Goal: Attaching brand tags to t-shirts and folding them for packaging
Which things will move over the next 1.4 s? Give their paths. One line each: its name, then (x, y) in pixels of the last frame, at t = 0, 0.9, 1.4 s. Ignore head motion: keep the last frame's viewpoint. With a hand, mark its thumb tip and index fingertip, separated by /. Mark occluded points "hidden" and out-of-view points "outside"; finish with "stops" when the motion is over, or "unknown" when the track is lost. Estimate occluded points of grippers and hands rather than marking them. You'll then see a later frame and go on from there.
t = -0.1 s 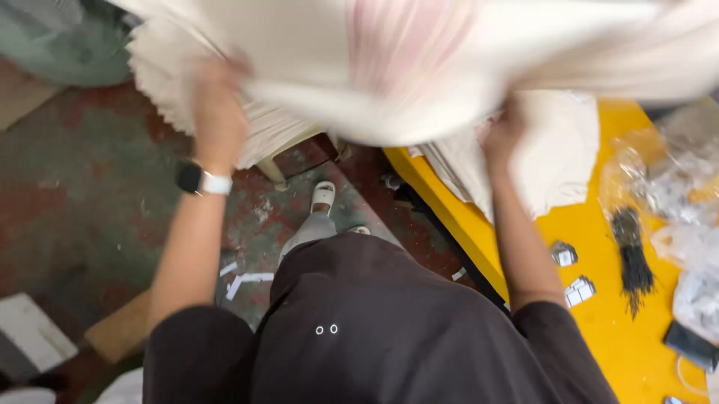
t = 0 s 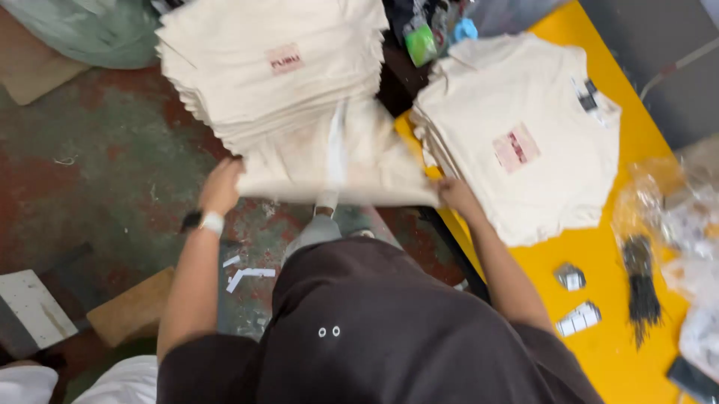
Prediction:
cream FUBU t-shirt: (335, 159) outside (279, 36)
left hand: (238, 174)/(243, 161) outside (203, 125)/(205, 125)
right hand: (437, 174)/(433, 165) outside (386, 76)/(382, 62)

